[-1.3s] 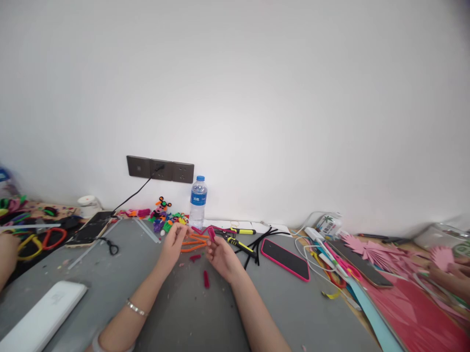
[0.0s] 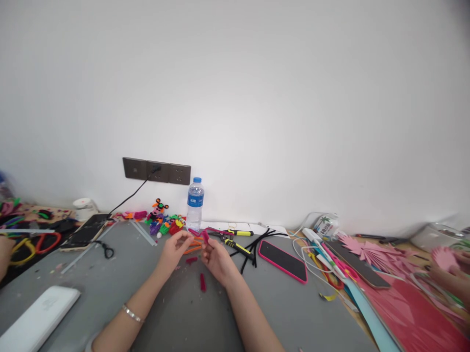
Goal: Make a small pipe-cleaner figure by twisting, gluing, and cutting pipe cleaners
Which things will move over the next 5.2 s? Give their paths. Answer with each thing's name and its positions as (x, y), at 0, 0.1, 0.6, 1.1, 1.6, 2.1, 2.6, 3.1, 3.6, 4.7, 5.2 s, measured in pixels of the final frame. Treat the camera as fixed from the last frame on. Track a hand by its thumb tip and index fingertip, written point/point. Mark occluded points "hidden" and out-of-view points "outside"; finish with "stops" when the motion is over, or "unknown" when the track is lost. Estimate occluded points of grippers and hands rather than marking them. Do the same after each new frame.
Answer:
left hand: (193, 238)/(192, 241) (193, 238)/(191, 242) (185, 233)/(187, 244) (190, 235)/(188, 247) (198, 245)/(198, 249) (193, 237)/(188, 249) (196, 242)/(197, 238) (196, 243)/(194, 243) stops

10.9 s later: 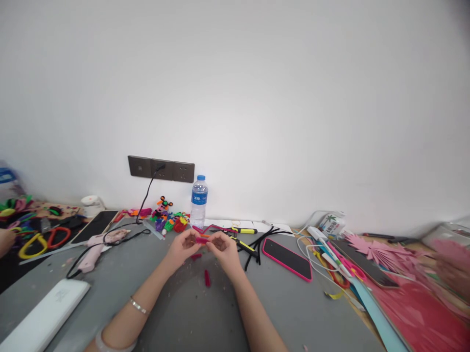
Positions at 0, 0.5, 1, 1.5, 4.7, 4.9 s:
magenta pipe-cleaner figure: (202, 240) (202, 239) (203, 237) (203, 238) (193, 226) (192, 227)
pink hot glue gun: (96, 247) (96, 247) (96, 247) (96, 247) (201, 206) (227, 224)
left hand: (202, 243)/(198, 242) (202, 243)/(199, 238) (202, 241)/(200, 237) (200, 240)/(197, 234) (188, 224)/(188, 223) (191, 229)/(189, 229)
right hand: (206, 242)/(209, 243) (207, 242)/(209, 242) (208, 240)/(210, 241) (208, 240)/(210, 241) (192, 223)/(195, 228) (218, 234)/(222, 233)

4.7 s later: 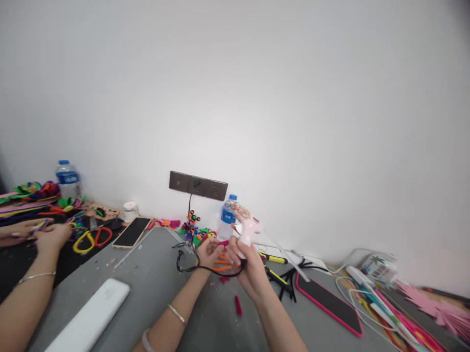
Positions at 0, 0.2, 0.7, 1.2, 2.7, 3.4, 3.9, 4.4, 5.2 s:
magenta pipe-cleaner figure: (223, 243) (224, 244) (229, 248) (228, 249) (230, 249) (231, 250) (231, 253) (232, 256) (228, 249)
pink hot glue gun: (248, 226) (272, 248) (262, 270) (258, 268) (260, 269) (262, 268) (248, 254) (146, 248) (150, 255)
left hand: (219, 240)/(218, 240) (223, 246)/(220, 245) (226, 251)/(224, 250) (226, 252)/(226, 250) (227, 252)/(226, 251) (227, 253)/(226, 251) (231, 257)/(230, 255) (230, 258)/(229, 258) (227, 252)/(223, 248)
right hand: (238, 241)/(239, 247) (262, 257)/(264, 256) (256, 276)/(253, 284) (252, 277)/(244, 277) (254, 276)/(247, 280) (255, 274)/(252, 281) (255, 261)/(240, 256) (148, 266)/(158, 240) (202, 273)/(194, 267)

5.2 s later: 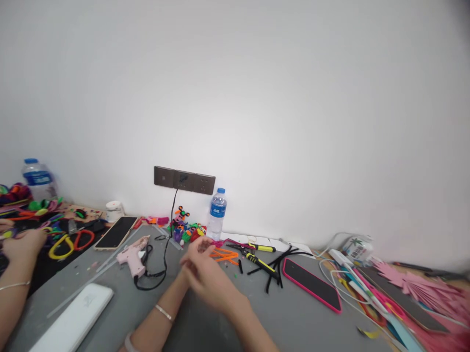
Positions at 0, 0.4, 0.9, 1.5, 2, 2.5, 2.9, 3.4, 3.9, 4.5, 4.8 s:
short magenta pipe-cleaner piece: (227, 288) (227, 284) (232, 248) (238, 245) (232, 247) (227, 251) (225, 253) stops
left hand: (215, 246)/(211, 243) (213, 243)/(210, 242) (213, 243)/(211, 242) (211, 242)/(210, 241) (217, 248)/(215, 247) (220, 252)/(218, 251) stops
right hand: (188, 271)/(179, 265) (231, 297)/(228, 297) (232, 249)/(233, 251) (237, 248)/(237, 250) (236, 249)/(236, 250) (233, 250)/(232, 253) (230, 251)/(228, 256) stops

